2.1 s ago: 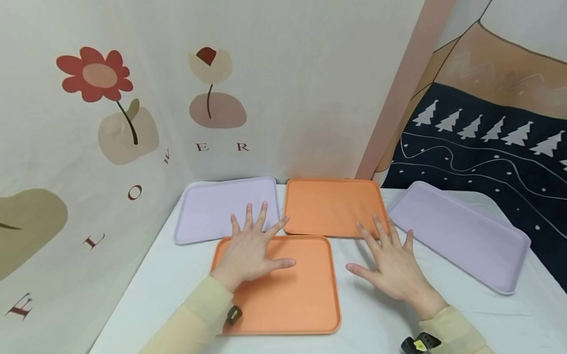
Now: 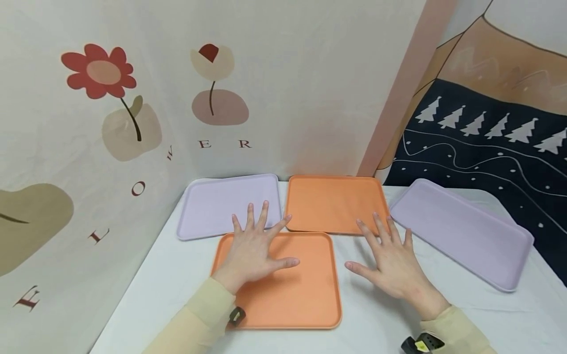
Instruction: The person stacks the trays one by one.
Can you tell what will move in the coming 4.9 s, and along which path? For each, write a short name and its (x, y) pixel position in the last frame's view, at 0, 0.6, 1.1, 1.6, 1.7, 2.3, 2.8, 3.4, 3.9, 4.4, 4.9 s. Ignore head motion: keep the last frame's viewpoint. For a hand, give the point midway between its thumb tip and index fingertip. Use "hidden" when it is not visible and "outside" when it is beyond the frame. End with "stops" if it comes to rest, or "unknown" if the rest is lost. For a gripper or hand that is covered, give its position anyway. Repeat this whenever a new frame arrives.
left hand: (287, 237) (278, 236) (267, 233) (253, 233) (250, 233) (237, 233) (227, 233) (217, 236) (211, 238) (206, 237) (200, 237)

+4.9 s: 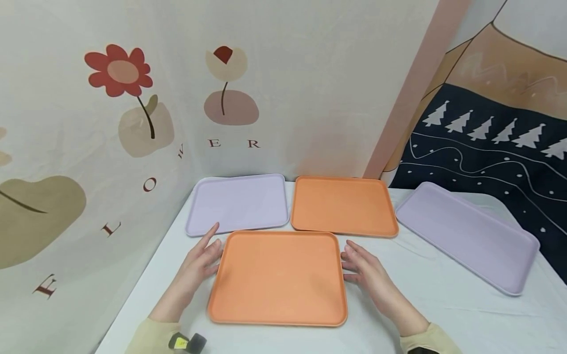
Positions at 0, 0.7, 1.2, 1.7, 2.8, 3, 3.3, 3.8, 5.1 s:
orange tray: (280, 277) (280, 277) (280, 276) (280, 279) (298, 274) (306, 274) (315, 275) (329, 276) (349, 278)
left hand: (210, 233) (211, 251) (215, 257) (214, 257) (227, 248) (233, 247) (242, 246) (255, 246) (277, 251)
right hand: (340, 245) (336, 252) (334, 262) (334, 265) (357, 256) (365, 258) (375, 259) (389, 260) (406, 267)

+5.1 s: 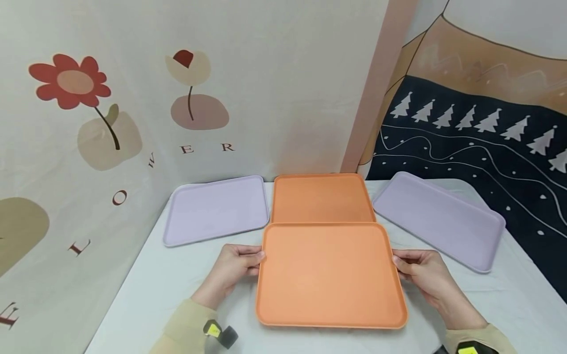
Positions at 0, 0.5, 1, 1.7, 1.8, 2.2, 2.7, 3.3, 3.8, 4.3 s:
left hand: (256, 254) (259, 258) (261, 261) (262, 263) (262, 262) (263, 263) (263, 262) (263, 261) (258, 250) (256, 235)
right hand: (383, 258) (384, 259) (383, 261) (383, 263) (383, 263) (383, 263) (383, 263) (383, 262) (387, 253) (385, 239)

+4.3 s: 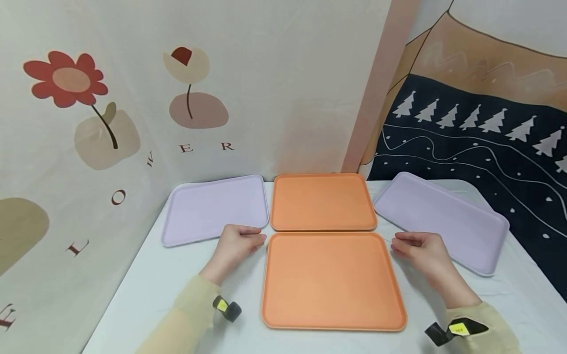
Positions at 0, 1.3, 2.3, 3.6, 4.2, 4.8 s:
left hand: (256, 236) (263, 205) (265, 201) (267, 202) stops
right hand: (387, 240) (373, 218) (368, 216) (370, 216) (372, 218) (378, 222)

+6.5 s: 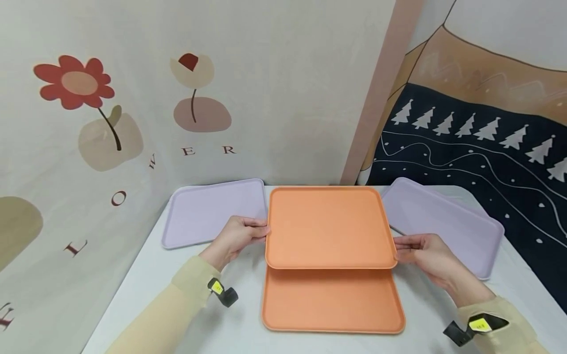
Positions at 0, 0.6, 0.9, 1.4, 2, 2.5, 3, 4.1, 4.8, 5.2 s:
orange tray: (329, 226) (329, 240) (329, 246) (329, 262) (330, 273) (331, 278) (331, 280) stops
left hand: (261, 228) (258, 242) (257, 248) (257, 263) (259, 273) (259, 278) (259, 281) (260, 282) (255, 270) (239, 249)
right hand: (387, 250) (390, 265) (392, 273) (392, 290) (393, 301) (393, 306) (395, 310) (395, 311) (398, 297) (394, 273)

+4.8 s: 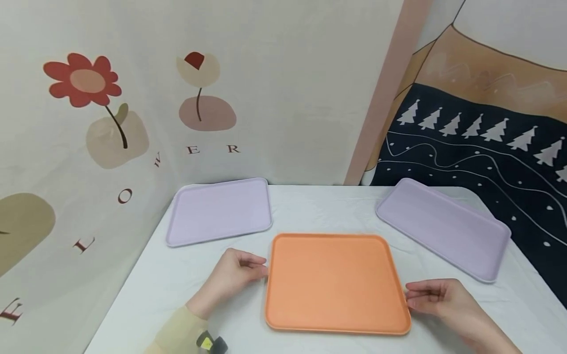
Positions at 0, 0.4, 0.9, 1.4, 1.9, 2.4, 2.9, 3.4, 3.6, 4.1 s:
left hand: (259, 269) (243, 248) (215, 227) (182, 224) (163, 225) (156, 225) (158, 228) stops
right hand: (402, 298) (398, 275) (382, 247) (358, 228) (331, 221) (302, 217) (281, 217) (269, 216) (266, 216) (263, 219)

